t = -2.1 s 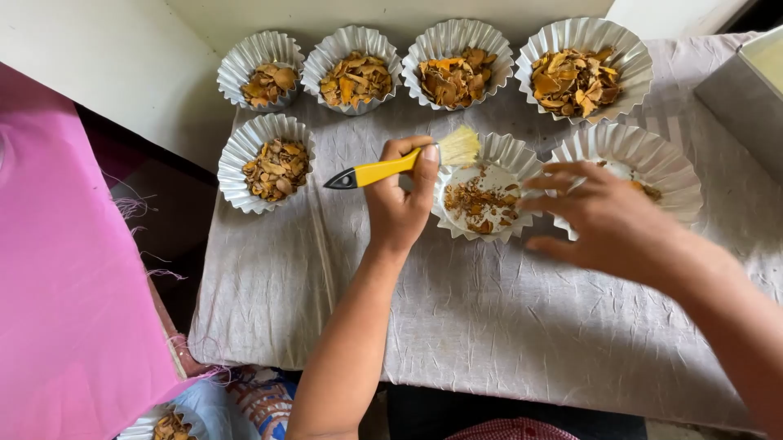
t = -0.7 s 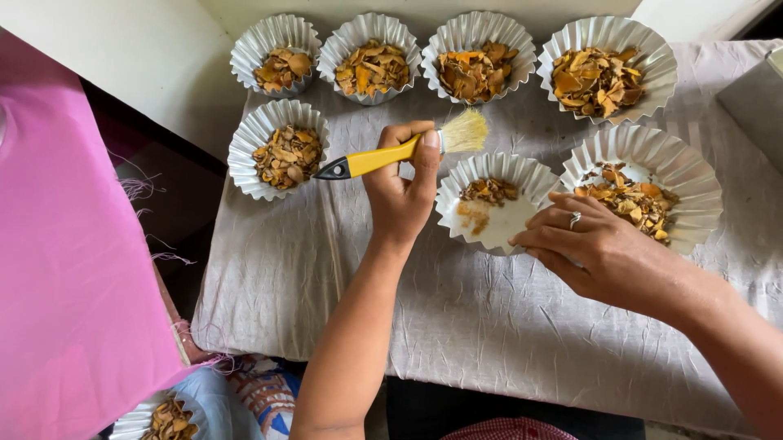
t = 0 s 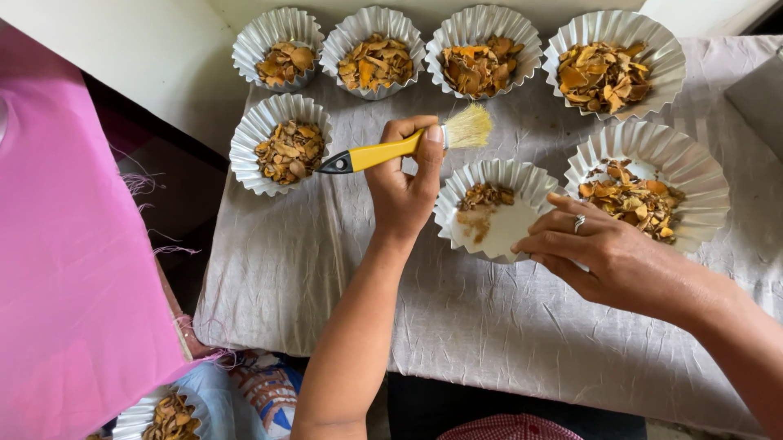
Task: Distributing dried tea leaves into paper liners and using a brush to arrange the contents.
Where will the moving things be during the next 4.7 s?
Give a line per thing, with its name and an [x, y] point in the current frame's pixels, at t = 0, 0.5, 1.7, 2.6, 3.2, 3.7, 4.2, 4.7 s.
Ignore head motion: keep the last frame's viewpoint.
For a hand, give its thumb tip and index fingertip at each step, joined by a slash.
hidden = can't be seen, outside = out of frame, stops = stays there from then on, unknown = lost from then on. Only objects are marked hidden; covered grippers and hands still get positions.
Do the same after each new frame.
yellow-handled paintbrush: [405, 147] [404, 148] [406, 144] [402, 143] [414, 144] [422, 142] [506, 187] [471, 168]
fluted metal cup: [499, 210] [499, 190] [515, 179] stops
left hand: [433, 135]/[435, 126] [433, 136]/[435, 125] [417, 131]/[423, 120] [415, 129]/[428, 120] [431, 134]/[444, 134] [440, 133]/[451, 133] [523, 191]/[517, 186] [485, 169]/[478, 173]
right hand: [536, 261]/[515, 243] [541, 246]/[518, 208] [456, 189]/[462, 170] [525, 138]/[526, 133] [566, 143]/[556, 135] [632, 170]/[632, 155] [568, 254]/[549, 222] [552, 237]/[538, 224]

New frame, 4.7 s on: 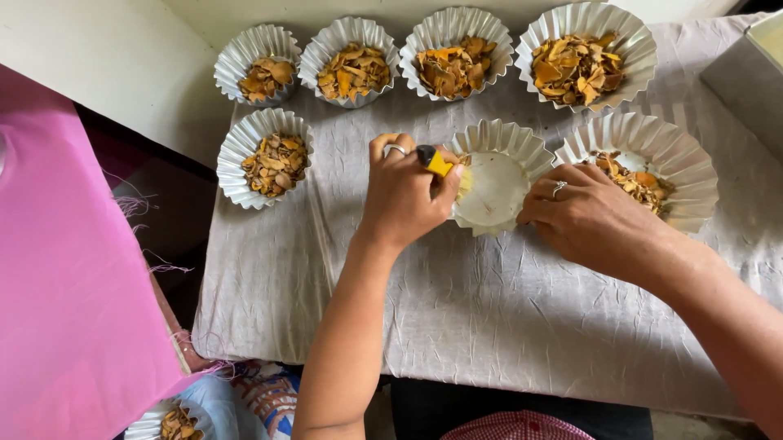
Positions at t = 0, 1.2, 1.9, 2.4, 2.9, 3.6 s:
yellow-handled paintbrush: [444, 169] [399, 151] [381, 148] [398, 152] [399, 149] [358, 149]
fluted metal cup: [497, 177] [497, 177] [497, 177] [497, 177] [497, 177] [513, 278]
left hand: [457, 169]/[452, 173] [410, 136]/[419, 132] [394, 133]/[404, 127] [419, 141]/[430, 138] [420, 140]/[431, 138] [372, 135]/[387, 130]
right hand: [532, 231]/[518, 219] [453, 192]/[455, 177] [485, 165]/[483, 151] [514, 149]/[512, 141] [626, 170]/[611, 132] [553, 378]/[520, 337]

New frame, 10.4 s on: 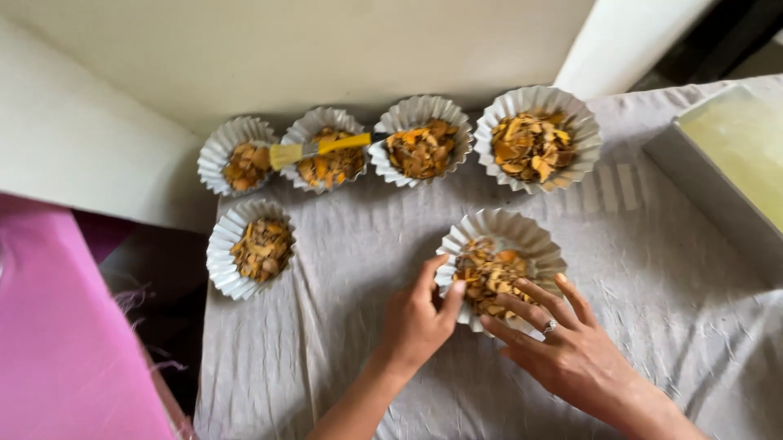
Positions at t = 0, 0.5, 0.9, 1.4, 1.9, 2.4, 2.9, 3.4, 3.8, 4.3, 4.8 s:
large fluted metal cup: [500, 269] [474, 254] [468, 252] [459, 249] stops
small clear plastic bag: hidden hidden hidden [638, 363] [583, 337] [568, 302] [561, 317] [585, 256] [565, 251] [554, 251] [541, 247]
left hand: [459, 286]/[448, 258] [424, 273]/[424, 258] [420, 272]/[408, 255] [583, 401]/[581, 309] [578, 404]/[555, 281] [532, 330]/[547, 310] [537, 338]/[539, 327] [478, 274]/[477, 255] [481, 280]/[472, 230] [482, 272]/[466, 233] [475, 271]/[468, 244]

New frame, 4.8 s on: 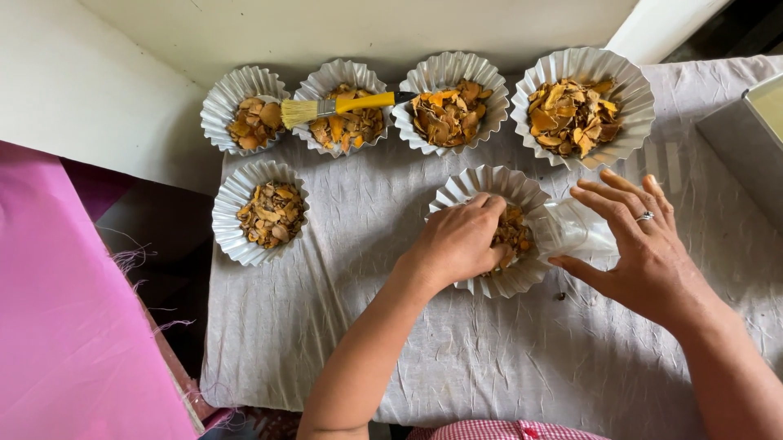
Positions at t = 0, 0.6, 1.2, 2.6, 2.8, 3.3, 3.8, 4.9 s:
small clear plastic bag: [582, 231] [567, 236] [560, 243] [576, 236] [574, 237] [570, 246] [628, 216] [573, 241]
left hand: [503, 252]/[497, 223] [524, 244]/[506, 223] [516, 245]/[545, 200] [475, 239]/[496, 240] [502, 223]/[514, 213] [544, 238]/[555, 214] [509, 216]/[512, 190] [479, 240]/[493, 228]
right hand: [559, 265]/[575, 195] [540, 270]/[571, 193] [528, 277]/[572, 203] [552, 274]/[592, 195] [550, 272]/[589, 195] [539, 272]/[582, 203] [584, 259]/[656, 171] [550, 278]/[585, 200]

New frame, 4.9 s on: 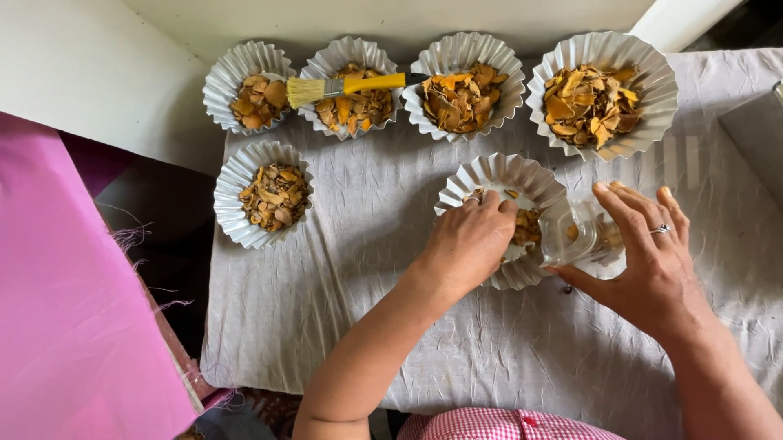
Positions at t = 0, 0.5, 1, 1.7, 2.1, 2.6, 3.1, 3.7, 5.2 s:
small clear plastic bag: [584, 235] [577, 236] [571, 238] [591, 226] [598, 225] [594, 229] [568, 237] stops
left hand: [485, 230]/[500, 219] [514, 238]/[518, 221] [545, 253]/[547, 224] [474, 244]/[486, 207] [478, 227]/[507, 207] [508, 228]/[509, 224] [527, 248]/[536, 227] [519, 248]/[550, 210] [570, 302]/[586, 239]
right hand: [557, 272]/[600, 193] [556, 273]/[595, 196] [541, 259]/[582, 201] [556, 263]/[621, 185] [562, 259]/[626, 185] [558, 260]/[621, 185] [537, 262]/[587, 199] [537, 253]/[587, 196] [543, 271]/[605, 201]

